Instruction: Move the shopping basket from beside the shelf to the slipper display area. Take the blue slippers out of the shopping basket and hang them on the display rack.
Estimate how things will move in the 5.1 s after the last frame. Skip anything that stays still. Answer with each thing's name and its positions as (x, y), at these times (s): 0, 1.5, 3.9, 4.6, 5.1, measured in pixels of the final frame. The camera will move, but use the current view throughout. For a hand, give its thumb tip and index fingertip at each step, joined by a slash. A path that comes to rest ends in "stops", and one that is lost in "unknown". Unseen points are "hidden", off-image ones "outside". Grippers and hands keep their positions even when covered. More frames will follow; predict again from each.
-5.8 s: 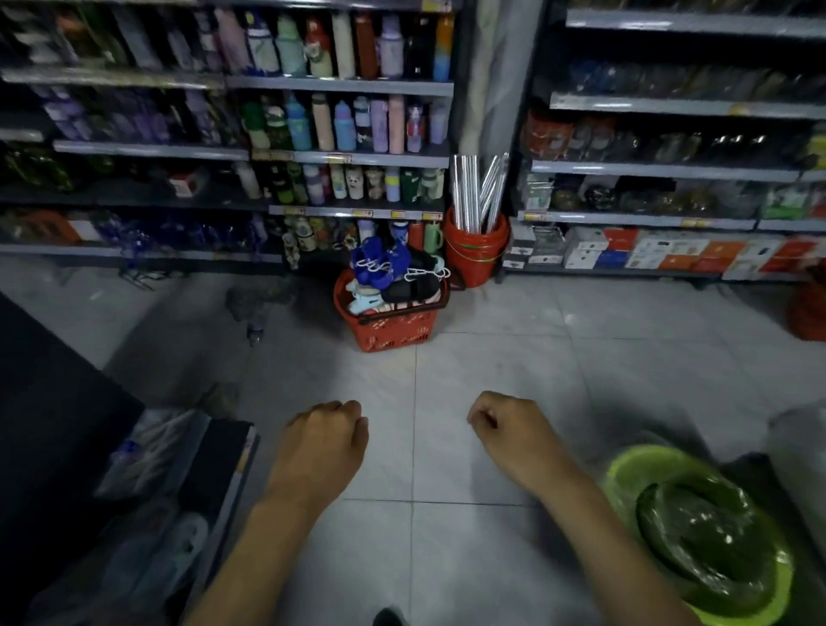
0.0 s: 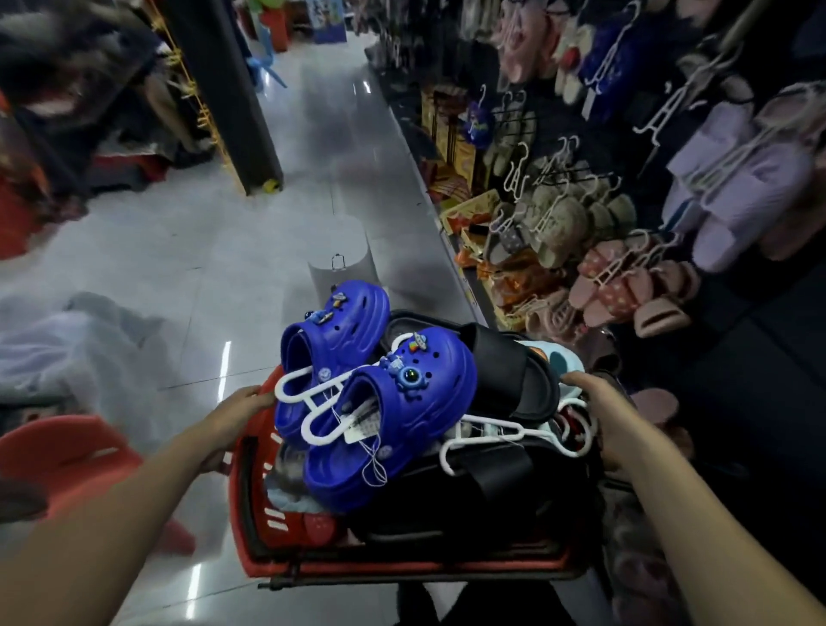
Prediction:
red shopping basket: (413, 484) (416, 243) (409, 309) (404, 280) (404, 280)
blue slippers on white hanger: (368, 394) (449, 212) (435, 290) (433, 272) (428, 267)
black slippers on white hanger: (490, 432) (434, 253) (412, 286) stops
left hand: (296, 401)/(293, 407) (433, 183)/(451, 177) (442, 266)/(439, 272) (426, 256)/(446, 264) (426, 251)/(439, 258)
right hand: (556, 375)/(542, 390) (474, 273)/(468, 270) (428, 335)/(431, 342) (414, 246)/(432, 261) (411, 255)/(417, 258)

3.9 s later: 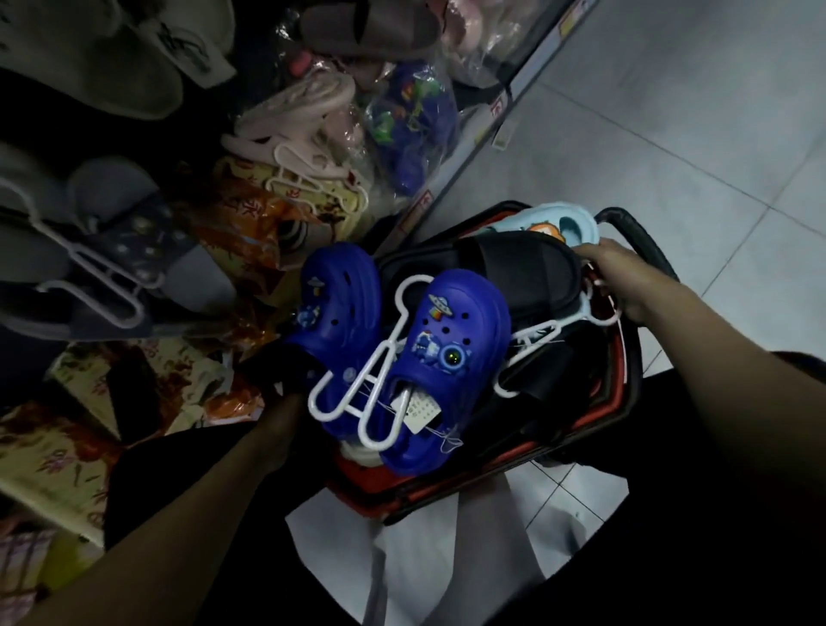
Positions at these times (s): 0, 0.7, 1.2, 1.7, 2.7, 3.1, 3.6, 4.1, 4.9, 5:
red shopping basket: (478, 387) (466, 421) stops
blue slippers on white hanger: (394, 361) (396, 353) (394, 371) (388, 385) (294, 326) hidden hidden hidden hidden hidden
left hand: (320, 387)/(337, 387) (353, 413)/(355, 321) (336, 425)/(355, 348) (361, 439)/(337, 358) (275, 409)/(232, 331) unknown
right hand: (561, 252)/(553, 253) (356, 466)/(385, 353) (414, 437)/(416, 401) (401, 443)/(399, 357) (341, 385)/(326, 334) unknown

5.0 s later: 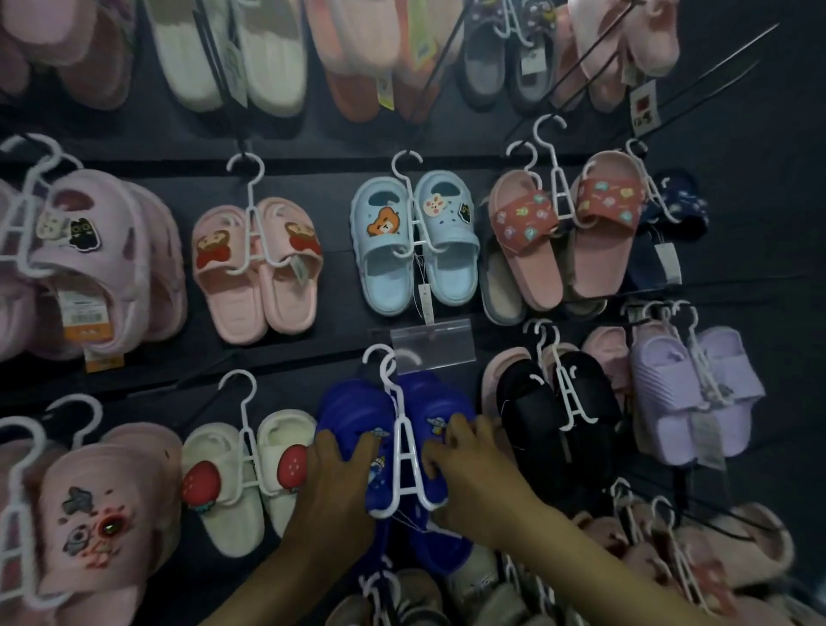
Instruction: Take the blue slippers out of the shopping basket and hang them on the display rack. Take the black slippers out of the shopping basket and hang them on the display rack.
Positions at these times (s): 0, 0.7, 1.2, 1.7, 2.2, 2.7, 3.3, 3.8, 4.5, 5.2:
blue slippers on white hanger: (403, 465) (400, 448) (394, 452) (397, 453) (392, 443) stops
left hand: (362, 516)/(379, 445) (373, 493)/(360, 406) (369, 483)/(345, 407) (388, 505)/(350, 431) outside outside outside outside outside unknown
right hand: (435, 502)/(437, 467) (419, 456)/(428, 386) (417, 458)/(433, 384) (448, 491)/(460, 432) outside unknown

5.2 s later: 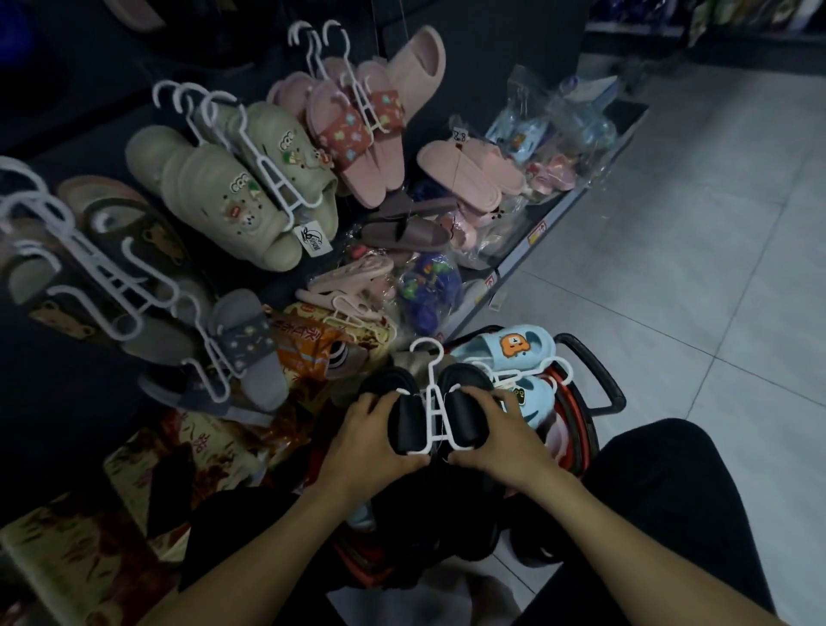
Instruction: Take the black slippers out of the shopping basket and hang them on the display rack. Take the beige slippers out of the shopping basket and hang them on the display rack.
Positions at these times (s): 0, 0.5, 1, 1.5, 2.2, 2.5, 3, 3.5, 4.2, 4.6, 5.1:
black slippers on white hanger: (432, 445) (383, 344) (296, 118) outside outside outside outside outside outside stops
beige slippers on white hanger: (420, 448) (420, 448) (420, 448) (420, 448) (420, 448) (420, 448) (420, 448) (420, 448) (420, 448) (420, 448) (421, 418)
left hand: (429, 456)/(401, 390) (366, 373)/(321, 286) (207, 113)/outside outside outside outside outside outside (340, 218)/(311, 138) (411, 415)/(404, 362) (398, 420)/(413, 362)
right hand: (448, 461)/(459, 387) (396, 366)/(403, 271) (253, 57)/outside outside outside outside outside outside (407, 129)/(410, 77) (496, 405)/(504, 378) (488, 422)/(489, 403)

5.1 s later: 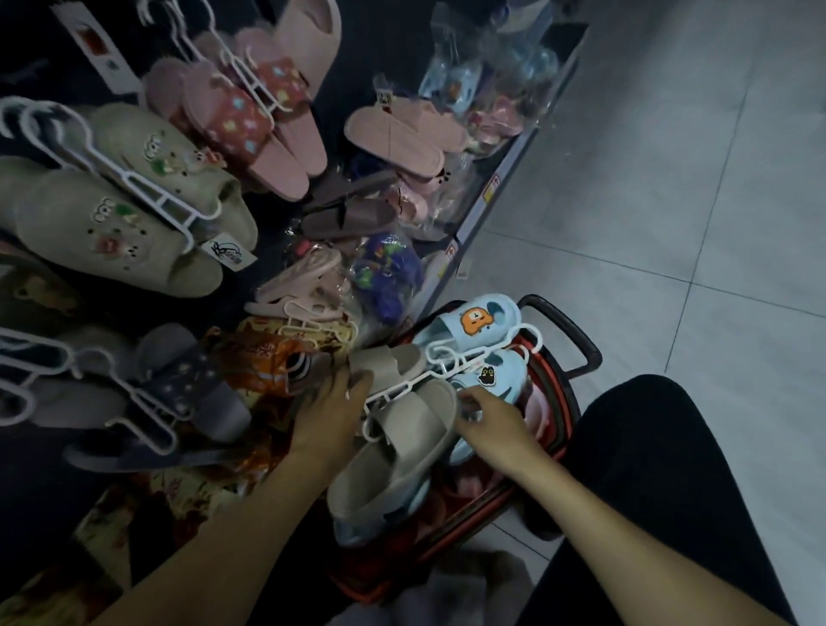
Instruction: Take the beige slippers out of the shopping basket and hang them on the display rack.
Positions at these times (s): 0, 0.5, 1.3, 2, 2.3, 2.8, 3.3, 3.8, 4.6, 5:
beige slippers on white hanger: (387, 426) (385, 425) (419, 456) (407, 457) (348, 411) (47, 222) hidden outside outside outside
left hand: (361, 435)/(365, 369) (353, 396)/(409, 361) (419, 455)/(391, 399) (401, 479)/(374, 423) (325, 450)/(283, 359) outside unknown
right hand: (455, 421)/(454, 397) (422, 438)/(418, 392) (426, 478)/(422, 388) (433, 467)/(424, 394) (368, 430)/(366, 342) (54, 325)/outside unknown

